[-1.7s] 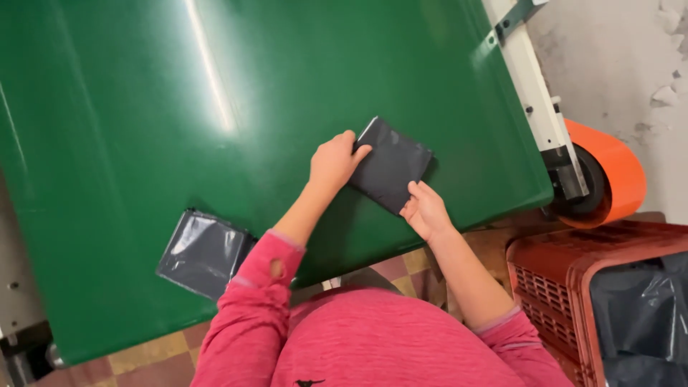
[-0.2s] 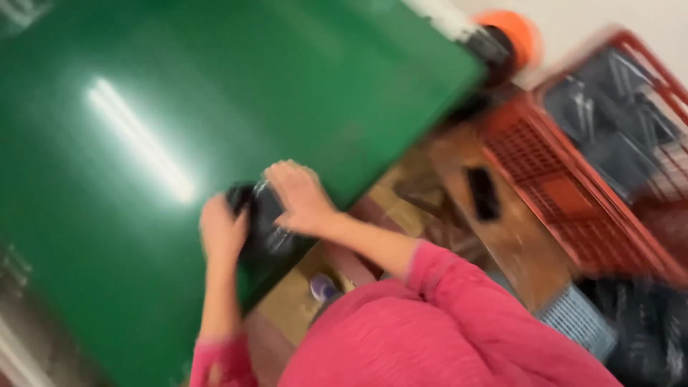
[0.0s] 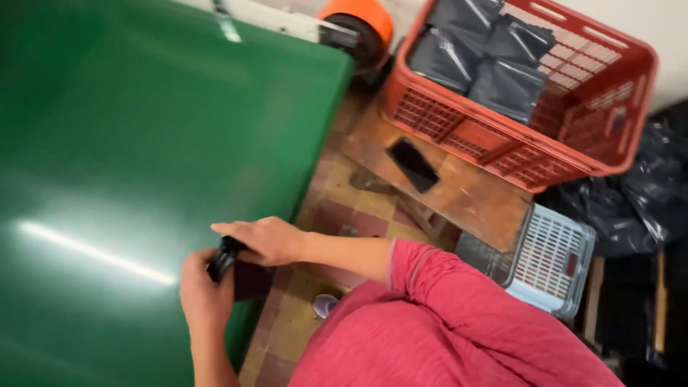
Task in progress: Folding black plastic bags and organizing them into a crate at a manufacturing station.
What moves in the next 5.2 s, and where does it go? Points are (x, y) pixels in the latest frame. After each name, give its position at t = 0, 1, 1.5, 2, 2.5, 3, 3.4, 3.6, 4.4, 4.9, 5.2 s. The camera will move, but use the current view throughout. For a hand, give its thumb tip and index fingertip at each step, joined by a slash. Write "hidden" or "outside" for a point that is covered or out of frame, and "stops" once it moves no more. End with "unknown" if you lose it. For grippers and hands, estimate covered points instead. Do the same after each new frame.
black plastic bag: (228, 260) (516, 76) (518, 82) hidden hidden hidden hidden hidden hidden hidden hidden
black plastic bag: (221, 261) (496, 97) hidden hidden hidden hidden hidden hidden hidden hidden hidden
black plastic bag: hidden hidden hidden (49, 376) (49, 376) (244, 370) (248, 381) (251, 385) outside outside (228, 364)
left hand: (227, 265)/(211, 256) (507, 112)/(530, 68) (483, 141)/(480, 113) (340, 349)/(320, 345) (313, 373)/(289, 376) outside outside outside outside outside outside
right hand: (239, 259)/(216, 226) (524, 85)/(534, 84) (471, 128)/(474, 124) (350, 323)/(335, 315) (340, 286)/(338, 293) (337, 283)/(331, 299) (334, 285)/(330, 303) (333, 288)/(328, 305) (345, 309)/(322, 283) (248, 236)/(249, 273) (179, 282)/(196, 278)

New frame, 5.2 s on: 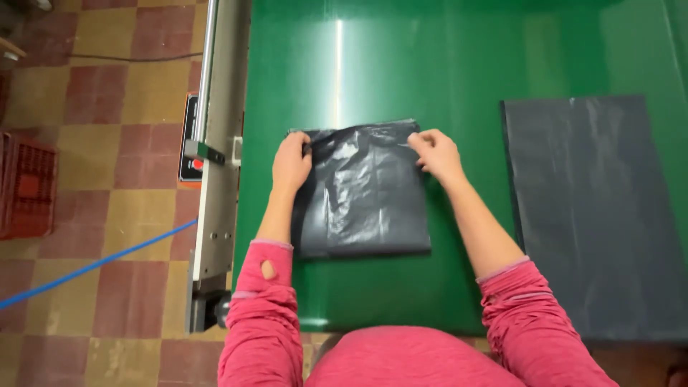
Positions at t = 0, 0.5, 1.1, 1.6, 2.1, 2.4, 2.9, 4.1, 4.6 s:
black plastic bag: (360, 191) (366, 187) (394, 199) (391, 213) (392, 257) (329, 185) stops
black plastic bag: (593, 215) (593, 215) (593, 215) (593, 215) (593, 215) (593, 215) (521, 225) (509, 185) (527, 217)
left hand: (308, 149)/(306, 141) (325, 162)/(343, 167) (347, 235)/(337, 212) (351, 196)/(354, 222) (389, 242)/(371, 225) (497, 351)/(529, 345) (499, 295)/(492, 293) (404, 144)/(441, 154) (441, 232)/(436, 229)
right hand: (418, 130)/(414, 139) (399, 142)/(400, 130) (443, 232)/(438, 215) (390, 257)/(384, 256) (463, 344)/(446, 344) (518, 317)/(517, 305) (628, 273)/(662, 247) (558, 216)/(553, 205) (487, 261)/(491, 233)

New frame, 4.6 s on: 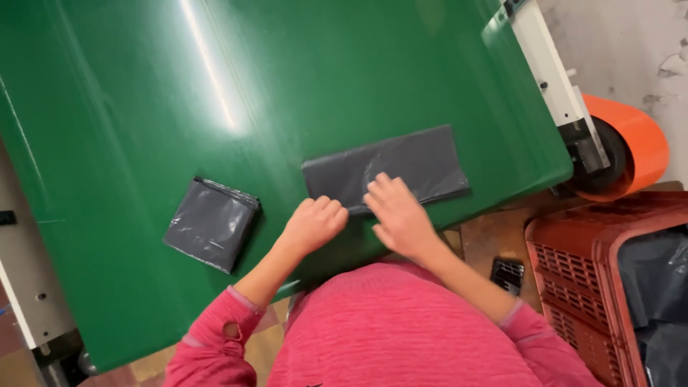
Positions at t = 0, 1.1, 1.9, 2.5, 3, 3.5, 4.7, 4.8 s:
black plastic bag: (212, 225) (212, 225) (257, 215) outside outside hidden hidden hidden
black plastic bag: (385, 172) (195, 243) (235, 212) outside outside hidden hidden hidden
black plastic bag: hidden hidden hidden hidden hidden (288, 240) (191, 175) (189, 167)
left hand: (339, 216)/(333, 216) (339, 197)/(326, 194) (264, 192)/(253, 185) (449, 293)/(452, 275) unknown
right hand: (380, 224)/(371, 198) (376, 192)/(381, 164) (286, 211)/(302, 166) outside outside unknown

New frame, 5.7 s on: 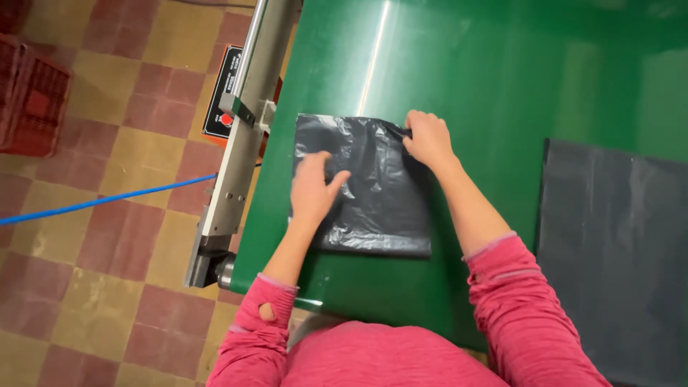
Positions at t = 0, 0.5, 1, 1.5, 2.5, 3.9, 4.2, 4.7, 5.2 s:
black plastic bag: (363, 186) (364, 197) (380, 236) (394, 242) (309, 303) stops
black plastic bag: (617, 258) (617, 258) (617, 258) (617, 258) (535, 263) (554, 242) (595, 254) (626, 303) (604, 290)
left hand: (337, 172)/(322, 152) (278, 170)/(304, 163) (328, 292)/(324, 288) (374, 247)/(358, 239) outside (451, 220)/(477, 213) (531, 276)/(517, 246) (573, 351)/(562, 334) (592, 274)/(569, 258)
right hand: (408, 141)/(410, 130) (407, 236)/(406, 230) (358, 312)/(356, 289) (414, 293)/(408, 280) (564, 375)/(562, 358) (611, 248)/(616, 244) (643, 292)/(645, 290) (569, 339)/(570, 319) (621, 317)/(599, 299)

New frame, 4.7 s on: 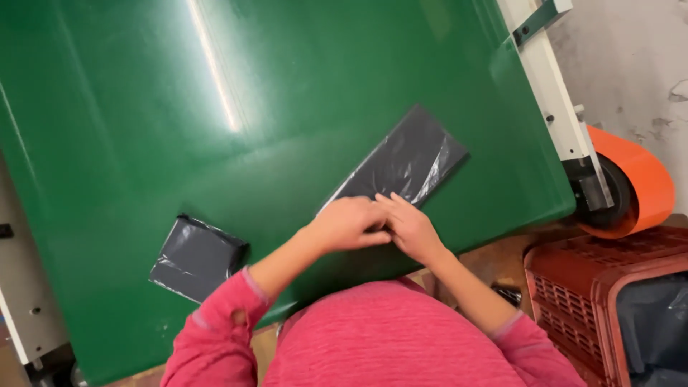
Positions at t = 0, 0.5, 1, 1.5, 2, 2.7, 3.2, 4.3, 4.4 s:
black plastic bag: (197, 259) (197, 259) (197, 259) (223, 227) (242, 235) (501, 363) (492, 356) hidden hidden
black plastic bag: (398, 172) (395, 178) (333, 219) (202, 226) (240, 237) (524, 371) (485, 363) stops
black plastic bag: hidden hidden hidden hidden hidden hidden (164, 106) (135, 217) (117, 220)
left hand: (382, 233)/(373, 224) (379, 164)/(362, 160) (336, 202)/(331, 193) (215, 198)/(196, 192) (242, 213)/(230, 204) (419, 310)/(428, 294) (327, 290)/(327, 272) (134, 362)/(132, 354) (107, 339)/(105, 328)
right hand: (388, 227)/(375, 209) (428, 192)/(413, 186) (377, 208)/(382, 177) (250, 224)/(257, 208) (270, 233)/(293, 193) (512, 379)/(520, 376) (486, 346)/(501, 351) (268, 305)/(268, 271) (256, 302)/(249, 264)

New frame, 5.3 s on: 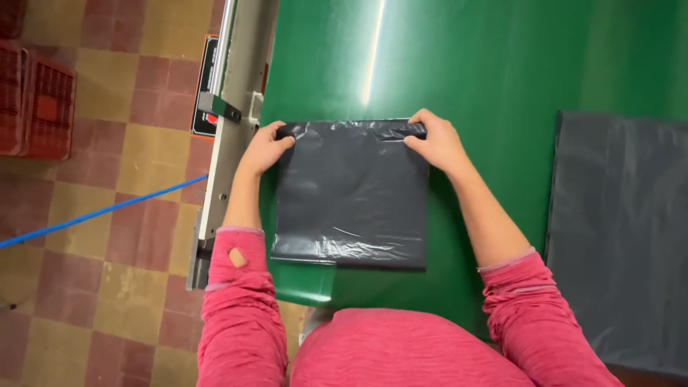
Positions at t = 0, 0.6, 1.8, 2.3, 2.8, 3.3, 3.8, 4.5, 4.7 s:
black plastic bag: (350, 193) (364, 177) (400, 198) (394, 221) (376, 244) stops
black plastic bag: (621, 236) (621, 236) (621, 236) (621, 236) (636, 210) (668, 182) (656, 170) outside outside
left hand: (293, 139)/(294, 131) (305, 157)/(330, 158) (374, 186)/(364, 204) (476, 290)/(481, 266) (598, 341)/(627, 338) (615, 148)/(603, 144) (634, 149)/(602, 128) (654, 226)/(644, 188) (618, 243)/(625, 233)
right hand: (407, 139)/(412, 126) (400, 142)/(402, 128) (423, 235)/(414, 223) (514, 326)/(500, 315) (622, 360)/(615, 325) outside outside outside outside

